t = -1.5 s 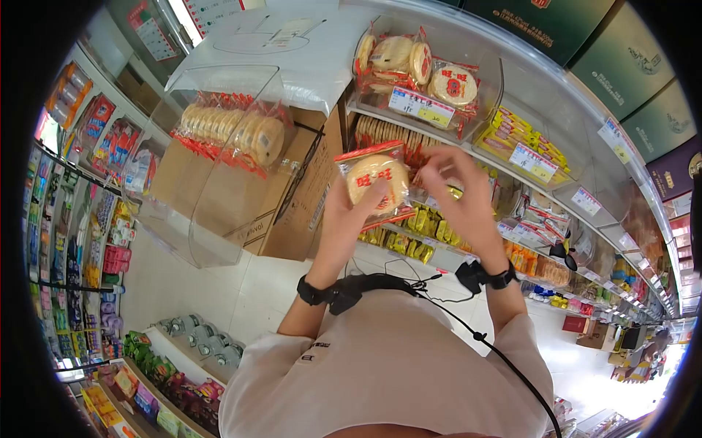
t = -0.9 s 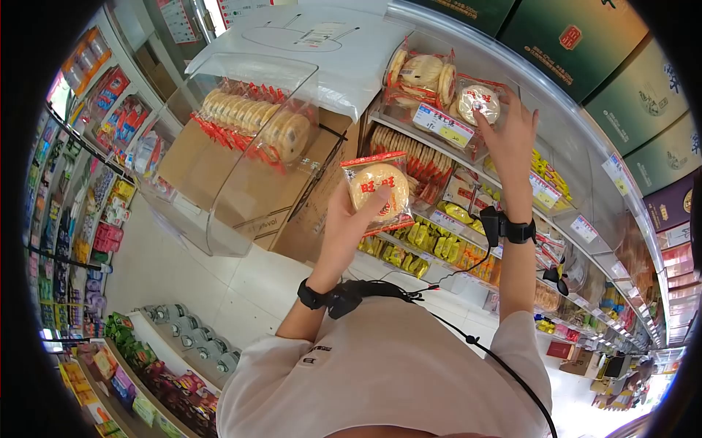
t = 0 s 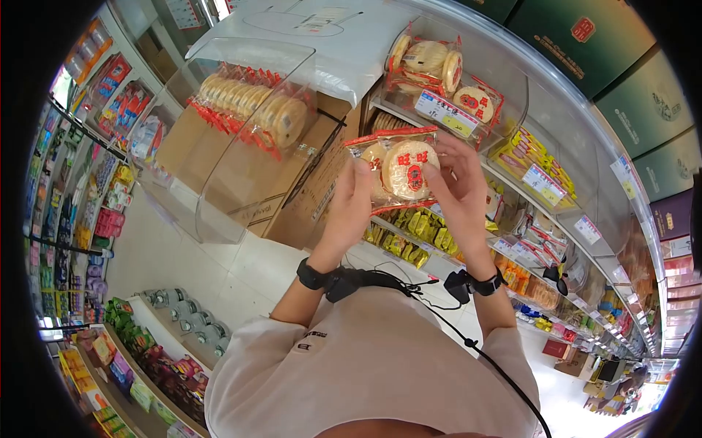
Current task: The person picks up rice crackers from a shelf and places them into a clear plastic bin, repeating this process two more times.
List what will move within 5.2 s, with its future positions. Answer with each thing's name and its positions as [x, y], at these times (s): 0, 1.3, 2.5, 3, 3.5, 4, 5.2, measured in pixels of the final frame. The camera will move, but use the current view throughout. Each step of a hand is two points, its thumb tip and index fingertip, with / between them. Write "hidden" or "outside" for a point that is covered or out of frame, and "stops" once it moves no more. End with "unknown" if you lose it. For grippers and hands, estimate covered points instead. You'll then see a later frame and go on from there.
stack of wrapped rice crackers: [397, 169] [371, 184] [462, 187] [446, 242] [242, 341] [116, 312] [154, 141]
left hand: [366, 161]/[382, 152] [374, 185]/[369, 165] [439, 190]/[434, 171] [451, 265]/[399, 205] [277, 365]/[211, 276] [164, 345]/[131, 262] [147, 177]/[143, 124]
right hand: [425, 170]/[437, 137] [452, 87]/[460, 75] [441, 241]/[460, 205] [425, 279]/[441, 214] [298, 351]/[297, 291] [176, 345]/[144, 295] [174, 151]/[215, 121]

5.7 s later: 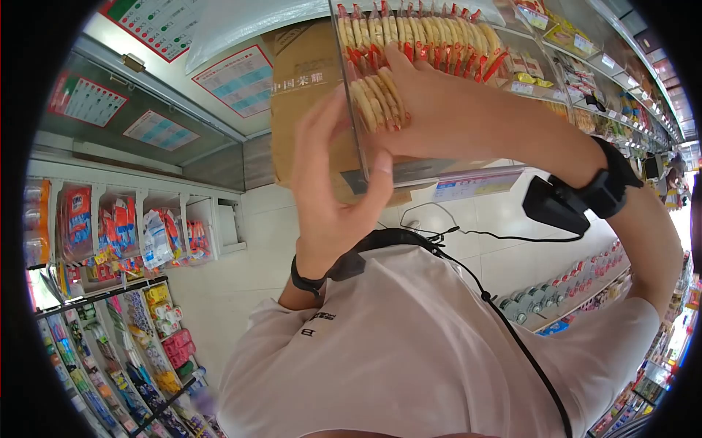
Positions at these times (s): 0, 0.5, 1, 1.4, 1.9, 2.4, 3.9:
left hand: [377, 156]/[343, 93] [376, 154]/[341, 94] [375, 155]/[342, 92] [374, 157]/[343, 94] [373, 159]/[343, 92] [376, 160]/[340, 99] [598, 195]/[610, 188]
right hand: [385, 143]/[406, 67] [383, 135]/[392, 65] [374, 141]/[391, 46] [422, 136]/[428, 72] [412, 142]/[421, 90] [432, 149]/[427, 80] [548, 4]/outside

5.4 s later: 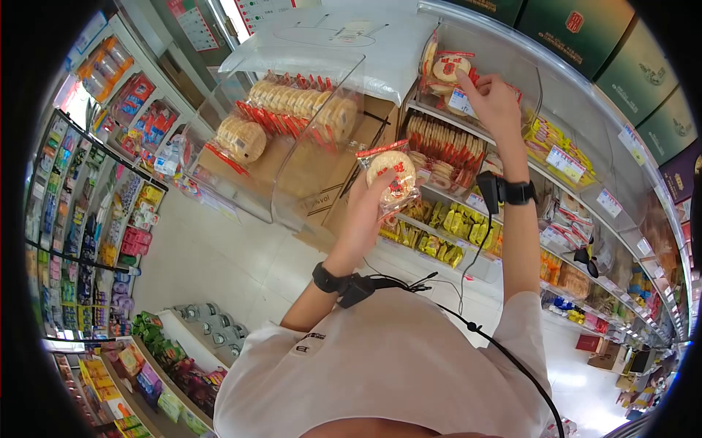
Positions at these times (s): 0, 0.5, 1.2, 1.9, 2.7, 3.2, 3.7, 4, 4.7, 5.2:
stack of wrapped rice crackers: [391, 178] [384, 173] [386, 174] [381, 172] [409, 196] [413, 194] [401, 199] [393, 199] [396, 198] [431, 224]
left hand: [391, 170]/[401, 159] [372, 160]/[395, 154] [396, 176]/[391, 161] [390, 171]/[389, 155] [419, 208]/[426, 184] [417, 200]/[419, 178] [408, 207]/[411, 181] [400, 208]/[400, 180] [400, 205]/[403, 180] [428, 226]/[438, 209]
right hand: [462, 78]/[479, 84] [501, 91]/[501, 95] [469, 71]/[476, 72] [505, 101]/[506, 95] [413, 166]/[411, 148] [411, 166]/[414, 157] [511, 88]/[518, 74] [496, 99]/[509, 77] [499, 140]/[500, 110] [437, 209]/[432, 186]

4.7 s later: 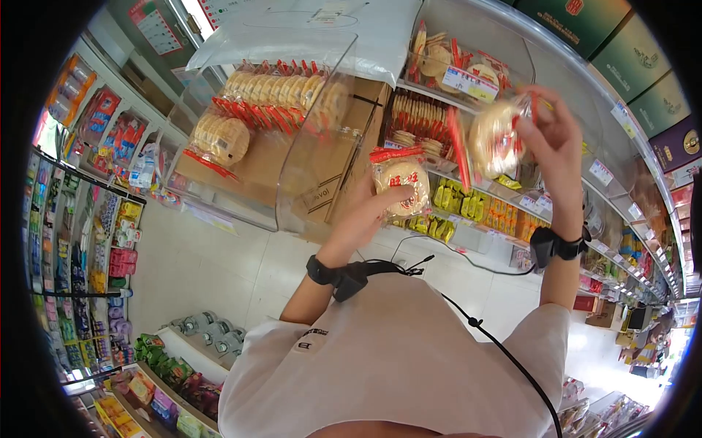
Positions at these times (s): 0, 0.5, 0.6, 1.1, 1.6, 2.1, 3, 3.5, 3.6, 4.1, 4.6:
stack of wrapped rice crackers: [401, 185] [443, 209] [445, 209] [424, 209] [409, 271] [406, 299] [177, 178] [246, 145] [247, 143] [256, 143] [257, 144]
left hand: [409, 192]/[406, 165] [439, 211]/[444, 191] [438, 208]/[443, 191] [428, 207]/[421, 179] [389, 302]/[409, 234] [375, 347]/[370, 265] [148, 213]/[138, 170] [148, 193]/[141, 181] [151, 194]/[144, 182] [154, 188]/[148, 180] [154, 195]/[146, 186]
right hand: [515, 123]/[512, 92] [451, 194]/[445, 171] [453, 196]/[446, 172] [432, 194]/[432, 160] [417, 315]/[438, 227] [412, 354]/[434, 246] [151, 213]/[198, 132] [221, 150]/[271, 144] [220, 152]/[274, 149] [225, 149]/[287, 130] [208, 159]/[265, 115]

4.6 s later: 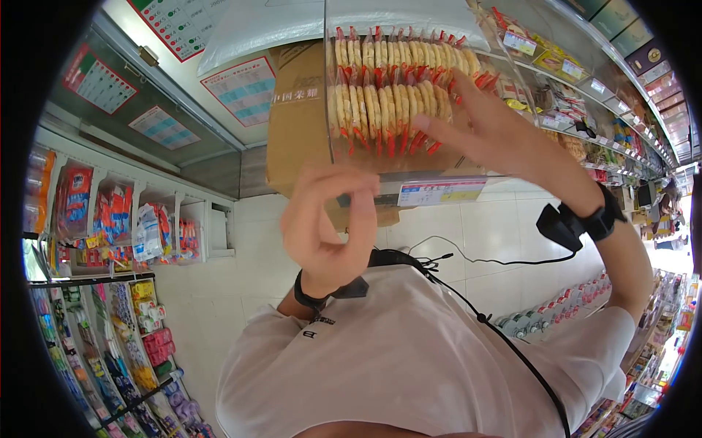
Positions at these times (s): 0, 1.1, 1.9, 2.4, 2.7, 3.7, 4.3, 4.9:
stack of wrapped rice crackers: hidden hidden hidden hidden hidden [558, 109] [541, 115] [519, 104]
left hand: [364, 192]/[363, 179] [663, 188]/[665, 171] [576, 142]/[583, 121] [551, 119]/[553, 106] [544, 108]/[544, 97] [560, 112]/[543, 97] [546, 118]/[531, 99] [521, 100]/[504, 87]
right hand: [423, 126]/[451, 77] [493, 22]/[489, 20] [561, 42]/[558, 40] [523, 30]/[516, 12] [510, 33]/[500, 14] [569, 93]/[555, 83] [513, 35]/[499, 20] [566, 76]/[569, 61]

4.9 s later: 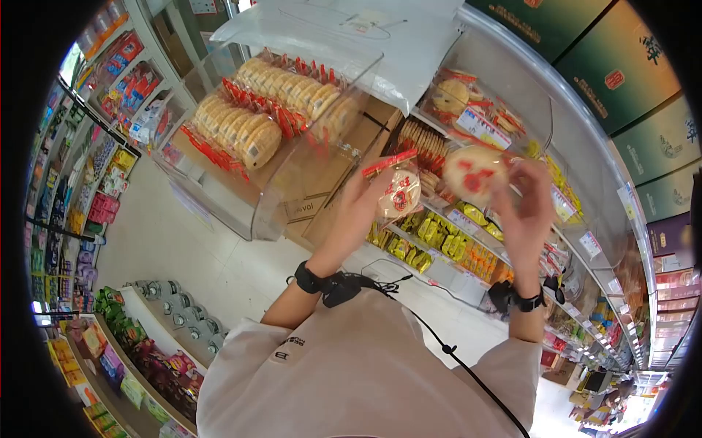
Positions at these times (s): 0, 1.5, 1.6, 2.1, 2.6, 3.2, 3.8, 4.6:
stack of wrapped rice crackers: [397, 191] [380, 213] [384, 207] [427, 205] [408, 220] [377, 306] [321, 321] [174, 160]
left hand: [394, 185]/[394, 163] [396, 209]/[391, 187] [398, 202]/[397, 184] [407, 183]/[416, 174] [411, 219]/[419, 198] [367, 329]/[381, 265] [330, 358]/[288, 299] [157, 233]/[167, 119]
right hand: [491, 182]/[508, 161] [510, 99]/[511, 86] [516, 111]/[521, 96] [458, 245]/[450, 232] [416, 267]/[403, 253] [391, 333]/[413, 248] [352, 356]/[343, 316] [157, 202]/[191, 100]

